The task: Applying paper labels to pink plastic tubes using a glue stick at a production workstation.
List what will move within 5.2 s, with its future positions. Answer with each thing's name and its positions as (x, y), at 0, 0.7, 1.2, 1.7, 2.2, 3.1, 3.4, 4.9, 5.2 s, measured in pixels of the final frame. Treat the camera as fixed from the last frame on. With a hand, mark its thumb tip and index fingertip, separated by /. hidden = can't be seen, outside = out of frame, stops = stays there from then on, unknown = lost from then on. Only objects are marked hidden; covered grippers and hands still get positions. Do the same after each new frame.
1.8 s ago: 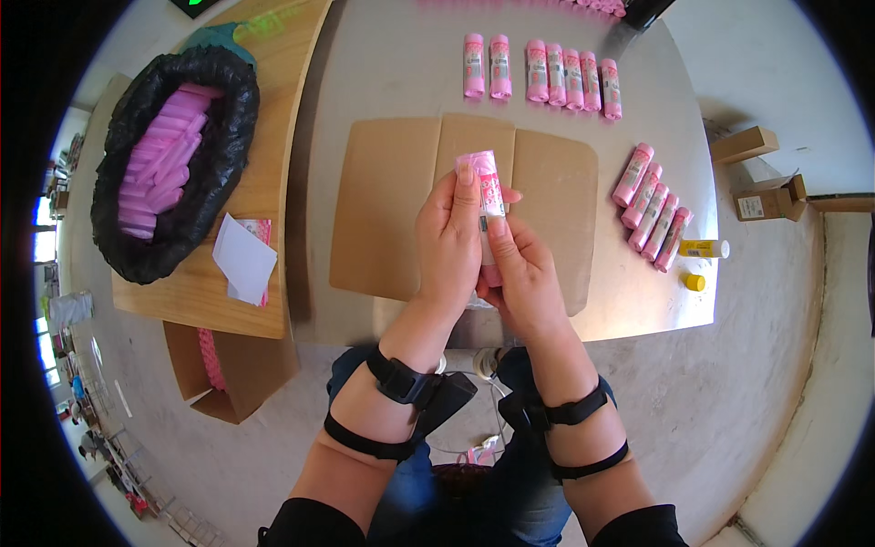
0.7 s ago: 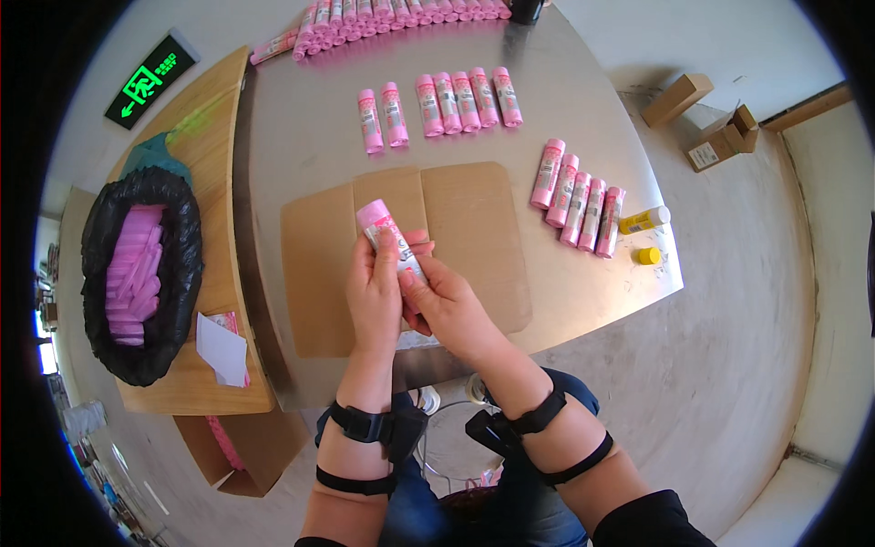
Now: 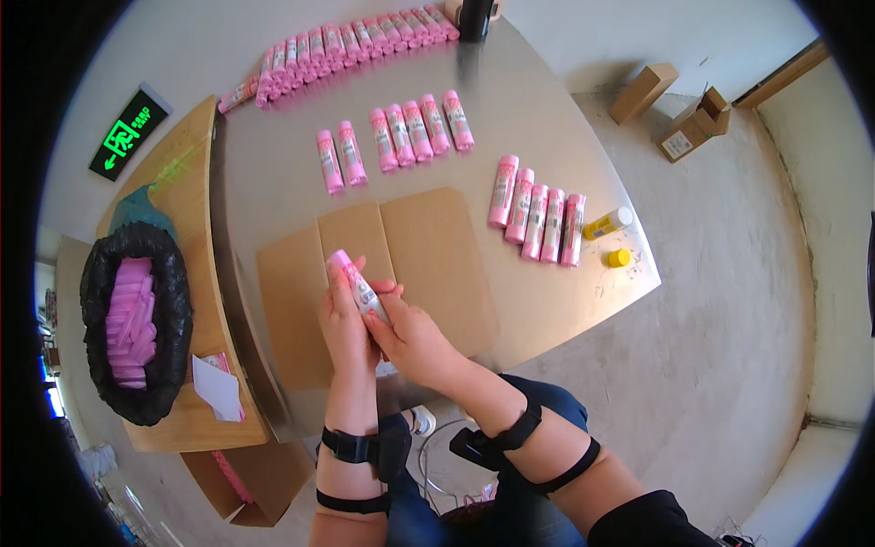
pink labeled tube: (360, 291) (327, 291) (316, 282) (325, 283) (319, 290) stops
pink labeled tube: (573, 228) (578, 225) (550, 212) (525, 210) (495, 204) (370, 290) (372, 292) (350, 303) (361, 286)
pink labeled tube: (552, 226) (552, 226) (530, 216) (503, 214) stops
pink labeled tube: (535, 222) (535, 222) (515, 216) (485, 213) (479, 217) stops
pink labeled tube: (520, 205) (520, 205) (500, 200) (467, 198) stops
pink labeled tube: (503, 190) (503, 190) (485, 185) (448, 178) stops
left hand: (331, 266)/(364, 261) (328, 275)/(307, 262) (325, 291)/(298, 258) (337, 285)/(304, 255) (398, 273)/(397, 256) (362, 260)/(381, 253) (379, 266)/(387, 250) (352, 260)/(376, 267) (375, 266)/(383, 254)
right hand: (372, 321)/(379, 313) (554, 244)/(565, 231) (532, 237)/(544, 215) (524, 231)/(539, 223) (524, 225)/(504, 225) (405, 292)/(380, 296) (409, 286)/(389, 295) (381, 318)/(368, 305) (393, 317)/(379, 299)

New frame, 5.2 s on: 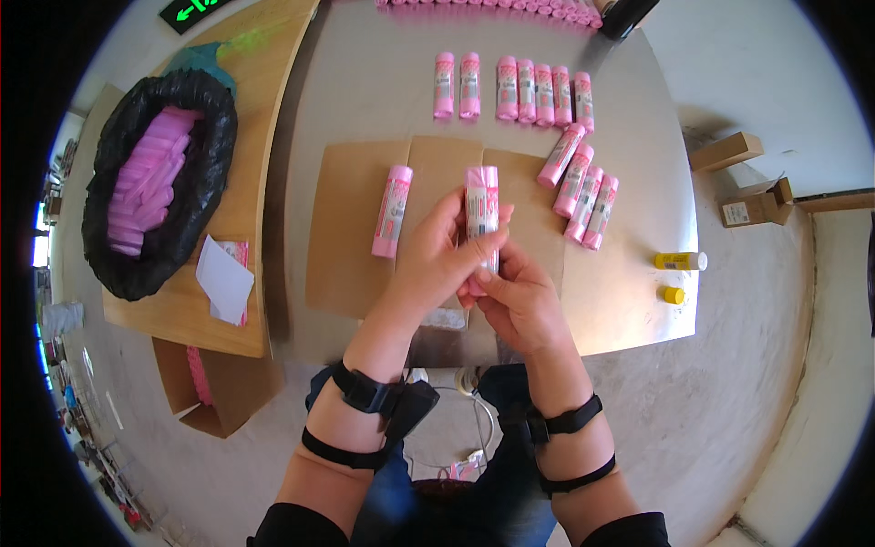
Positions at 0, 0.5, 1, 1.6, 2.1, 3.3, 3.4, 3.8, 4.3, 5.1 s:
pink labeled tube: (481, 226) (462, 240) (608, 126) (595, 111) stops
pink labeled tube: (600, 212) (600, 212) (600, 212) (609, 217) (471, 217) (486, 234) (481, 234) (462, 233) (477, 222) (626, 133)
left hand: (481, 209)/(483, 200) (423, 188)/(460, 210) (422, 190)/(453, 199) (439, 189)/(467, 199) (460, 193)/(479, 182) (490, 216)/(487, 184) (490, 216)/(488, 189) (467, 202)/(476, 200) (489, 222)/(479, 180) (429, 187)/(454, 193)
right hand: (473, 270)/(462, 245) (469, 284)/(458, 253) (606, 138)/(611, 135) (603, 224)/(618, 224) (517, 232)/(489, 221) (510, 234)/(481, 249) (499, 236)/(476, 249) (470, 255)/(458, 254) (490, 252)/(473, 244) (622, 144)/(633, 144)

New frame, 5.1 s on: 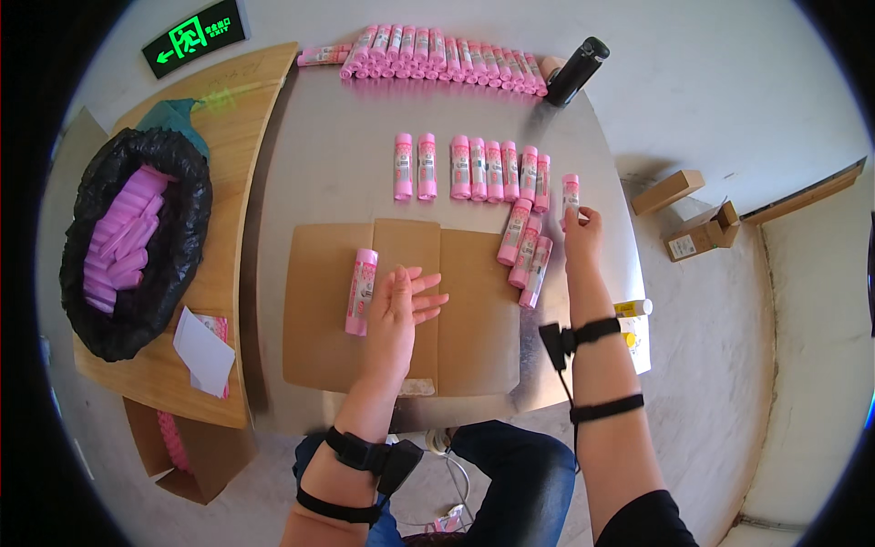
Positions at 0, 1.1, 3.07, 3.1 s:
pink labeled tube: (536, 271) (540, 284) (427, 317) (428, 317)
left hand: (398, 269)/(418, 272) (426, 277)/(439, 283) (409, 273)/(433, 284) (409, 275)/(434, 285)
right hand: (567, 208)/(578, 206) (534, 288)/(562, 277) (442, 324)/(425, 318) (446, 321)/(425, 318)

